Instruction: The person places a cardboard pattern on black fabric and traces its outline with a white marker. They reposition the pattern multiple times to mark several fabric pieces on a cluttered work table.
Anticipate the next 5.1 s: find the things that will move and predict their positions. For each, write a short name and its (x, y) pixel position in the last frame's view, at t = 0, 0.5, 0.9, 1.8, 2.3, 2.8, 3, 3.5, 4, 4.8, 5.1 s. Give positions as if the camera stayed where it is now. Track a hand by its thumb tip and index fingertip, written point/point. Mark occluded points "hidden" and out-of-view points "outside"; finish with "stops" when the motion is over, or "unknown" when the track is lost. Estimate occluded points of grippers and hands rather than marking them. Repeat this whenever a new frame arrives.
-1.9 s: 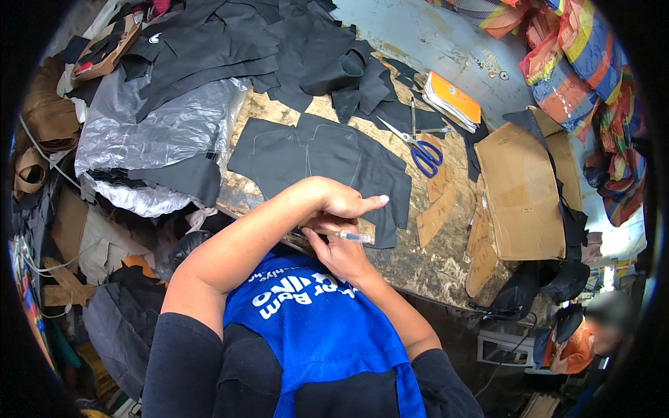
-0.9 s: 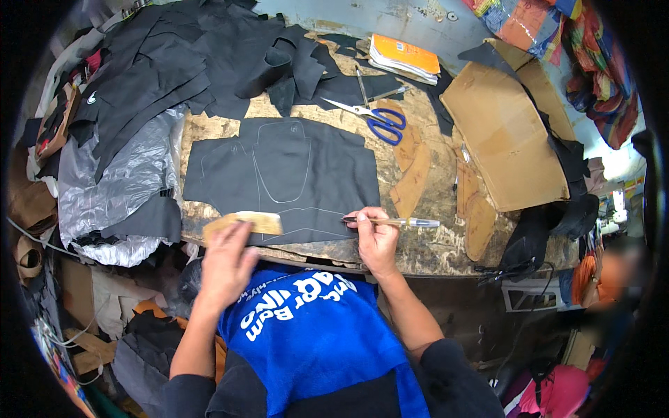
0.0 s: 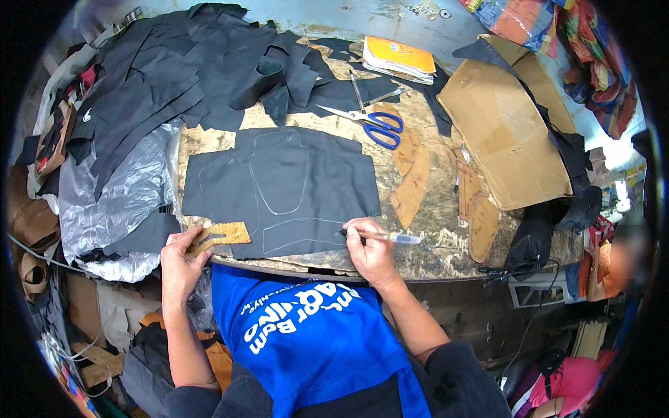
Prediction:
white marker pen: (385, 236) (378, 199) (371, 203) (444, 207) (453, 209) (460, 196) (471, 177) (470, 181) (411, 200) (377, 222) (358, 250)
slotted cardboard pattern: (217, 235) (193, 209) (214, 190) (105, 185) (103, 168) (99, 155) (107, 151) (107, 156) (157, 124) (199, 170) (197, 155)
black fabric piece with traced outlines: (284, 192) (286, 192) (287, 193) (239, 144) (244, 148) (245, 138) (252, 150) (244, 145) (265, 148) (279, 177) (277, 179)
left hand: (205, 254)/(197, 227) (191, 214)/(191, 217) (210, 193)/(200, 192) (100, 188)/(91, 172) (98, 171)/(94, 154) (95, 155)/(93, 141) (102, 152)/(101, 136) (101, 157)/(100, 139) (152, 124)/(152, 109) (196, 177)/(191, 164) (189, 165)/(189, 150)
right hand: (350, 228)/(350, 230) (371, 184)/(383, 174) (364, 192)/(376, 181) (411, 163)/(441, 157) (418, 160)/(447, 158) (421, 142)/(446, 138) (427, 136)/(450, 129) (425, 137)/(452, 129) (382, 173)/(400, 168) (345, 223)/(346, 228) (340, 211)/(340, 201)

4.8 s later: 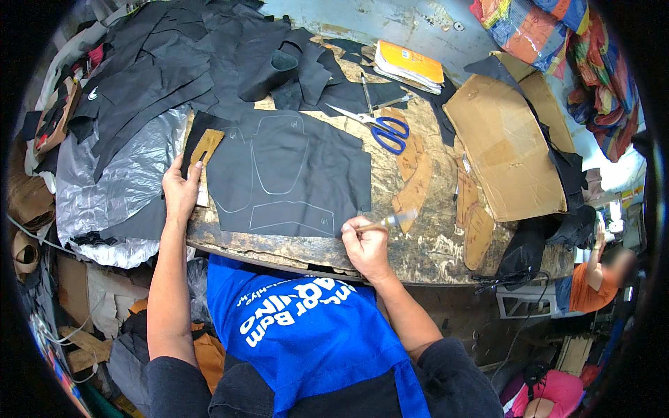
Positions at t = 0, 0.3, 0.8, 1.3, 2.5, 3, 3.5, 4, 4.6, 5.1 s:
white marker pen: (378, 224) (358, 250) (304, 298) (354, 233) (361, 205) (368, 196) (369, 194) (371, 193) (315, 164) (292, 159)
slotted cardboard pattern: (203, 159) (203, 144) (254, 74) (275, 78) (305, 198) (303, 194) (305, 193) (308, 191) (285, 190) (281, 192)
black fabric piece with traced outlines: (284, 172) (281, 175) (284, 168) (294, 166) (281, 147) stops
left hand: (199, 165)/(195, 153) (194, 153)/(195, 138) (241, 79)/(244, 62) (261, 83)/(265, 67) (342, 250)/(337, 206) (337, 247)/(331, 201) (340, 243)/(332, 201) (344, 242)/(333, 202) stops
right hand: (347, 223)/(347, 227) (343, 211)/(344, 201) (276, 288)/(268, 274) (343, 207)/(352, 189) (332, 196)/(334, 178) (341, 187)/(345, 173) (342, 185)/(346, 172) (345, 184)/(349, 173) (284, 179)/(286, 180) (272, 179)/(277, 177)

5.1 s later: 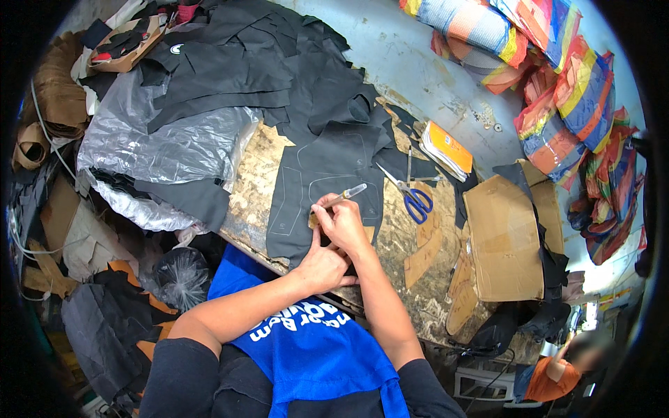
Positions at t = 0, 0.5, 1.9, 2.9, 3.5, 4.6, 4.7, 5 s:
white marker pen: (339, 199) (372, 204) (346, 229) (388, 230) (398, 232) (399, 244) (398, 245) (375, 275)
slotted cardboard pattern: (315, 222) (327, 225) (332, 224) (337, 230) (339, 229) (325, 256) stops
left hand: (357, 281)/(355, 248) (357, 284)/(357, 245) (389, 210)/(360, 232) (389, 211)/(358, 226) (357, 270)/(356, 242) (340, 309)/(340, 272) (340, 309)/(340, 272) (338, 297)/(340, 262)
right hand: (316, 208)/(320, 209) (345, 215)/(350, 215) (315, 227)/(318, 222) (362, 237)/(363, 238) (375, 237)/(376, 241) (375, 234)/(369, 237) (375, 235)/(369, 238) (367, 245)/(365, 239)

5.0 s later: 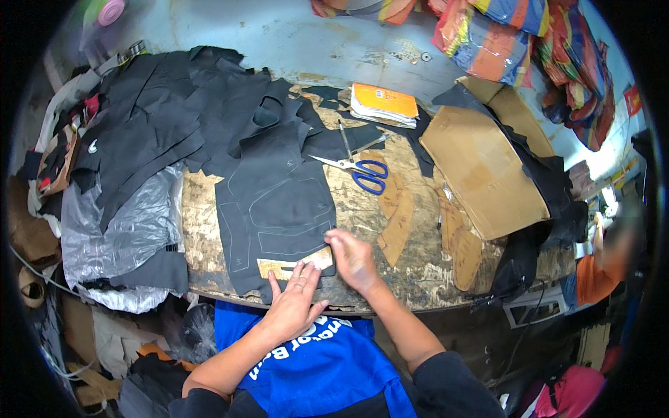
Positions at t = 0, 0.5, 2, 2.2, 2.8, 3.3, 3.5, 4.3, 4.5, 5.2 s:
white marker pen: (353, 268) (369, 220) (327, 287) (383, 290) (472, 276) (454, 264) (462, 263) (406, 258) (409, 257) (344, 299)
slotted cardboard pattern: (296, 265) (296, 265) (295, 267) (363, 243) (483, 249) (475, 240) (468, 258) stops
rectangular cardboard strip: hidden hidden hidden hidden hidden hidden (484, 234) (445, 206) stops
tapered brown cardboard pattern: (452, 223) (452, 223) (452, 223) (452, 223) (452, 223) (452, 223) (452, 223) (420, 208) (422, 207) (425, 212)
left hand: (325, 303)/(314, 269) (316, 307)/(307, 272) (261, 269)/(249, 246) (230, 253)/(216, 235) (236, 256)/(221, 238) (235, 256)/(221, 239) (236, 257)/(221, 239) (238, 257)/(223, 240) (233, 255)/(219, 236) (204, 251)/(189, 234)
right hand: (331, 242)/(328, 236) (339, 217)/(336, 225) (313, 276)/(315, 265) (371, 259)/(378, 253) (476, 259)/(484, 256) (461, 256)/(468, 249) (475, 255)/(480, 248) (413, 243)/(413, 233) (415, 241)/(415, 231) (329, 280)/(333, 270)

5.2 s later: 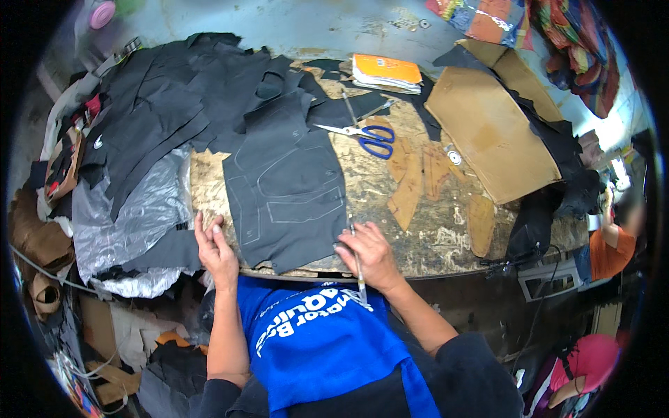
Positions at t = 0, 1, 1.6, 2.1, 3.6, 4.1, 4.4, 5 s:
white marker pen: (358, 266) (456, 192) (397, 236) (408, 200) (296, 216) (362, 194) (371, 195) (310, 234)
rectangular cardboard strip: (456, 171) (453, 165) (325, 221) (303, 237) (275, 242) (298, 239) (325, 237) (277, 242)
left hand: (214, 227)/(199, 212) (222, 228)/(209, 210) (337, 293)/(336, 270) (345, 287)/(328, 246) (351, 290)/(336, 243) (346, 276)/(329, 241) (341, 235)/(334, 226) (328, 191)/(326, 205)
right hand: (341, 248)/(345, 237) (462, 182)/(465, 173) (361, 218)/(365, 203) (371, 184)/(365, 178) (275, 228)/(280, 228) (334, 208)/(341, 211) (344, 204)/(348, 209) (280, 245)/(284, 242)

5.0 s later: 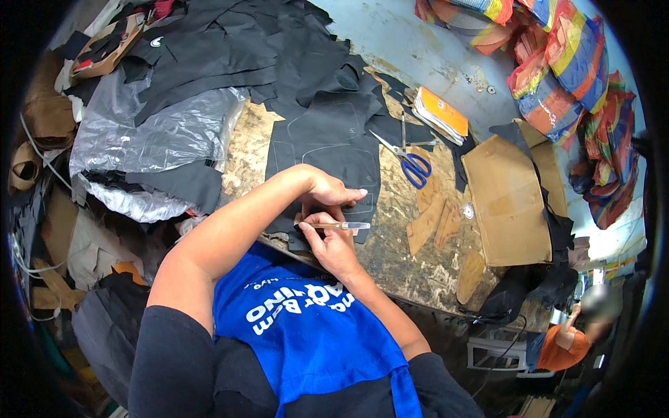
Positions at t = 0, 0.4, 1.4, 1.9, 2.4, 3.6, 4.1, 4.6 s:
white marker pen: (334, 225) (392, 226) (362, 230) (364, 299) (424, 284) (479, 115) (346, 110) (480, 152)
black fabric piece with traced outlines: (326, 157) (326, 157) (326, 157) (323, 170) (321, 169) (442, 83) (440, 91) (440, 91)
rectangular cardboard strip: (303, 219) (329, 224) (310, 236) (362, 257) (452, 261) (456, 262) (456, 262) hidden
unmarked black fabric piece: hidden hidden hidden hidden (347, 75) (326, 81) (326, 81) (413, 135)
left hand: (367, 193)/(350, 206) (366, 205)/(342, 220) (314, 279)/(320, 250) (272, 176)/(249, 140) (277, 173)/(255, 153) (331, 66)/(292, 60) (302, 87)/(301, 104) (312, 51)/(326, 65)
right hand: (303, 224)/(307, 222) (363, 226)/(365, 231) (328, 226)/(327, 227) (363, 276)/(369, 268) (432, 268)/(444, 270) (473, 103)/(486, 104) (339, 102)/(346, 91) (448, 130)/(465, 123)

